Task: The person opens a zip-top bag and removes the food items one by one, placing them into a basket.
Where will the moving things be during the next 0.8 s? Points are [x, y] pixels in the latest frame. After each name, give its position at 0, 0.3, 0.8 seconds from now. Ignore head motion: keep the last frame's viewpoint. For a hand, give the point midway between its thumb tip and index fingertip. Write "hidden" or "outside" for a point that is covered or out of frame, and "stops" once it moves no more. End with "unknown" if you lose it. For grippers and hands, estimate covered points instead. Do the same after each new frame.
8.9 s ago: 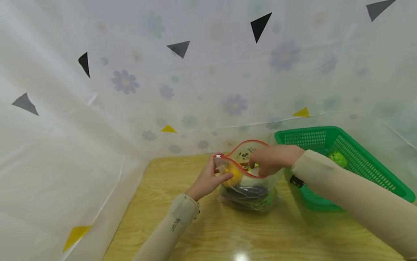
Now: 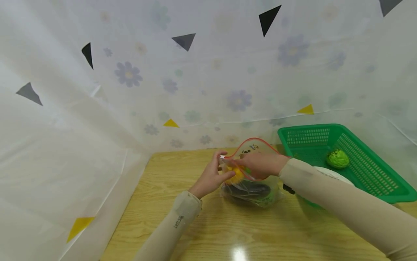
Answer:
yellow toy pumpkin: [236, 174] [237, 174] [251, 163]
right hand: [238, 169] [242, 170] [253, 168]

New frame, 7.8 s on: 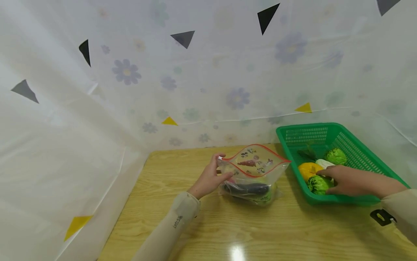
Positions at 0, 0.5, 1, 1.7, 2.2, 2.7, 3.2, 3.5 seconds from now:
large green striped toy melon: [263, 196] [263, 196] [263, 196] [263, 196] [263, 196] [259, 186] [256, 179] [253, 170]

